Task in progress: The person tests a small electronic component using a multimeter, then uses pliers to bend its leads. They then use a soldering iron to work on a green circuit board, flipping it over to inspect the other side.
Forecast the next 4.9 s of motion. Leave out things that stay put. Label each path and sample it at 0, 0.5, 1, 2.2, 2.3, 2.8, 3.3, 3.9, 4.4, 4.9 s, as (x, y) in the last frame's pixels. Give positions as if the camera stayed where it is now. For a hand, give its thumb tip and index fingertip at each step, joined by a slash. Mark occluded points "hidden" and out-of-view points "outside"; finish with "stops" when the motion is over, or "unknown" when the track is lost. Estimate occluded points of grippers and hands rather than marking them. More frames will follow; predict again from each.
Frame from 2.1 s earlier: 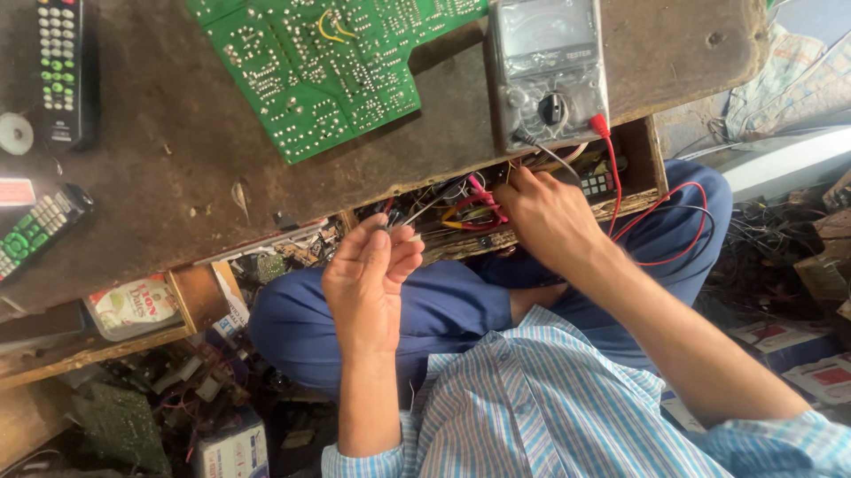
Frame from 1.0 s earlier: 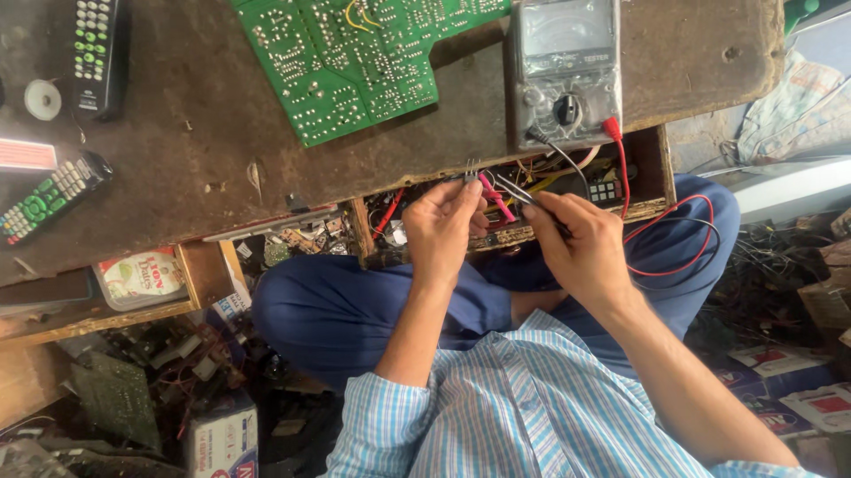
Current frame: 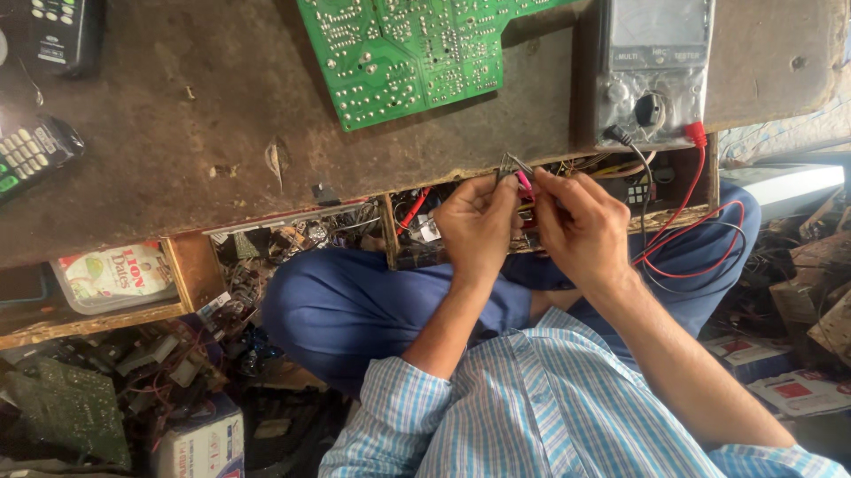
small black three-legged transistor: (504, 171) (504, 172) (502, 176) (627, 192) (628, 193) (614, 205) (629, 211) (730, 140) (723, 129) (725, 130)
metal tweezers: (531, 173) (528, 185) (522, 171) (671, 185) (666, 188) (646, 200) (658, 196) (822, 174) (786, 121) (767, 138)
left hand: (509, 179)/(512, 182) (509, 179)/(512, 185) (505, 181)/(510, 186) (639, 207)/(634, 186) (641, 206)/(638, 185) (627, 219)/(622, 200) (645, 225)/(639, 199) (745, 147)/(740, 154) (733, 135)/(730, 145) (739, 135)/(733, 149)
right hand: (540, 193)/(536, 173) (536, 200)/(535, 179) (536, 196)/(533, 173) (679, 190)/(692, 181) (673, 193)/(685, 183) (653, 205)/(663, 197) (668, 202)/(681, 196) (807, 169)/(834, 161) (793, 121)/(798, 118) (774, 141)/(780, 141)

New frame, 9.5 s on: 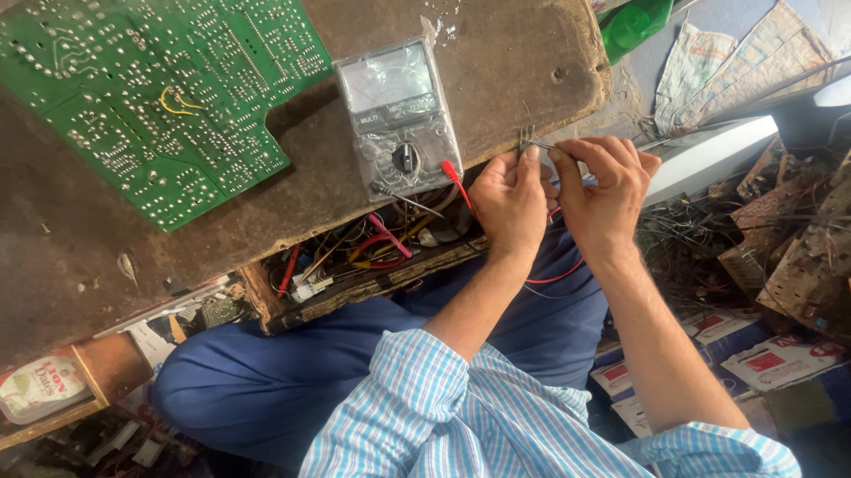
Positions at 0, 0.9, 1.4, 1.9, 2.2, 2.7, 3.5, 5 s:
small black three-legged transistor: (525, 143) (524, 144) (523, 143) (526, 155) (545, 161) (537, 148) (523, 145) (522, 150)
metal tweezers: (549, 146) (545, 136) (546, 141) (583, 141) (585, 135) (593, 120) (544, 142) (539, 148)
left hand: (534, 147)/(544, 160) (532, 148)/(542, 159) (532, 148)/(541, 157) (539, 167)/(541, 170) (546, 169)/(550, 150) (539, 150)/(547, 153) (528, 150)/(538, 173) (525, 154)/(534, 185)
right hand: (557, 148)/(562, 144) (557, 146)/(560, 139) (559, 146)/(561, 144) (545, 155)/(550, 154) (554, 146)/(544, 142) (588, 133)/(558, 130) (552, 147)/(553, 141) (557, 155)/(544, 148)

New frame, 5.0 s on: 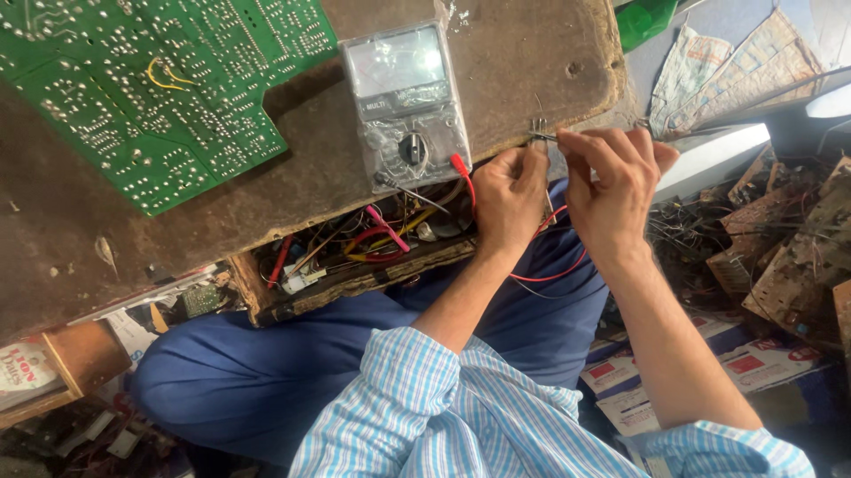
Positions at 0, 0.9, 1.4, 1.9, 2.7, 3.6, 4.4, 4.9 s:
small black three-legged transistor: (537, 138) (536, 139) (537, 142) (537, 141) (536, 142) (280, 326) (241, 273) (212, 252)
metal tweezers: (556, 137) (557, 129) (560, 145) (560, 148) (564, 130) (370, 281) (339, 259) hidden
left hand: (541, 143)/(547, 176) (538, 148)/(544, 179) (539, 144)/(538, 180) (539, 146)/(540, 182) (535, 152)/(542, 180) (278, 337)/(281, 341) (244, 286)/(227, 270) (201, 266)/(192, 251)
right hand: (574, 145)/(562, 136) (575, 144)/(564, 131) (574, 153)/(565, 141) (574, 149)/(572, 142) (586, 142)/(568, 120) (420, 283)/(395, 268) (341, 267)/(340, 263) (366, 268)/(352, 242)

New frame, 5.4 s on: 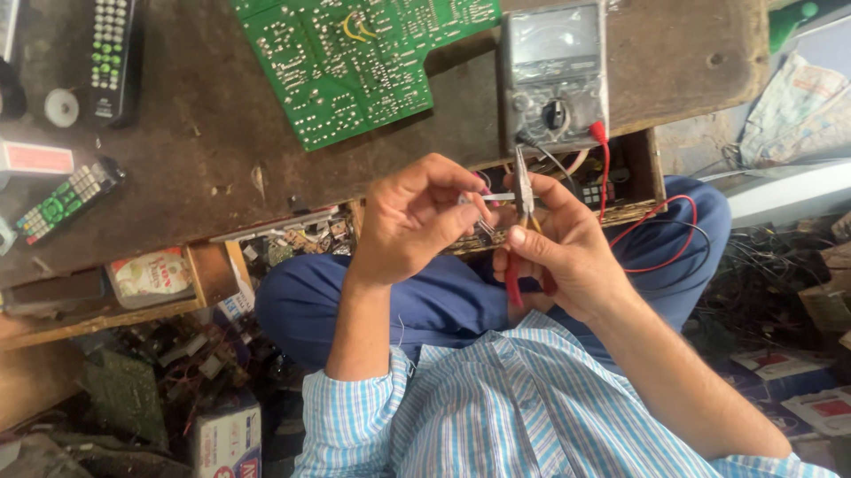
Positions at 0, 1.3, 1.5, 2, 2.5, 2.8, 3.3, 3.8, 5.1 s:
small black three-legged transistor: (468, 203) (494, 156) (502, 163) (506, 166) (521, 166) (557, 163) (565, 163) (567, 166) (543, 153)
needle-nose pliers with red and yellow handles: (527, 222) (527, 269) (526, 259) (529, 250) (538, 249) (564, 249) (570, 249) stops
left hand: (472, 210)/(475, 191) (491, 167)/(501, 128) (497, 174)/(509, 135) (501, 176)/(515, 140) (518, 177)/(532, 140) (551, 172)/(569, 135) (558, 172)/(579, 138) (563, 173)/(584, 136) (539, 156)/(554, 126)
right hand: (513, 234)/(509, 184) (542, 273)/(504, 270) (544, 265)/(505, 265) (556, 247)/(509, 257) (567, 246)/(520, 258) (592, 246)/(543, 256) (600, 246)/(557, 261) stops

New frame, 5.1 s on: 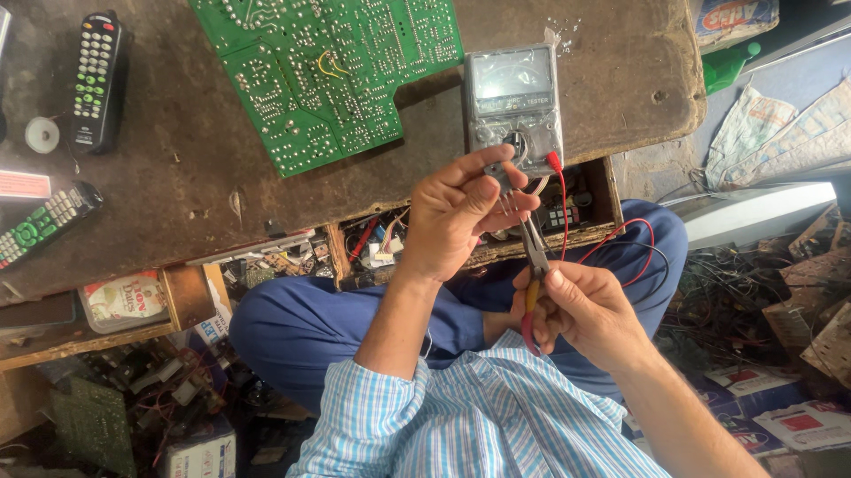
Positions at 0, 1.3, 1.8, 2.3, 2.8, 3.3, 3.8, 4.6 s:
small black three-legged transistor: (499, 177) (509, 189) (511, 191) (514, 195) (506, 187) (506, 189) (523, 218) (506, 194)
left hand: (494, 180)/(509, 152) (505, 199)/(522, 167) (508, 200)/(524, 169) (512, 204)/(528, 173) (502, 192)/(516, 163) (504, 189)/(515, 169) (519, 211)/(534, 204) (510, 203)/(511, 175)
right hand: (558, 269)/(521, 284) (557, 270)/(525, 283) (553, 270)/(521, 285) (554, 269)/(522, 285) (553, 280)/(525, 293) (553, 292)/(525, 286) (557, 281)/(529, 278) (559, 290)/(530, 286)

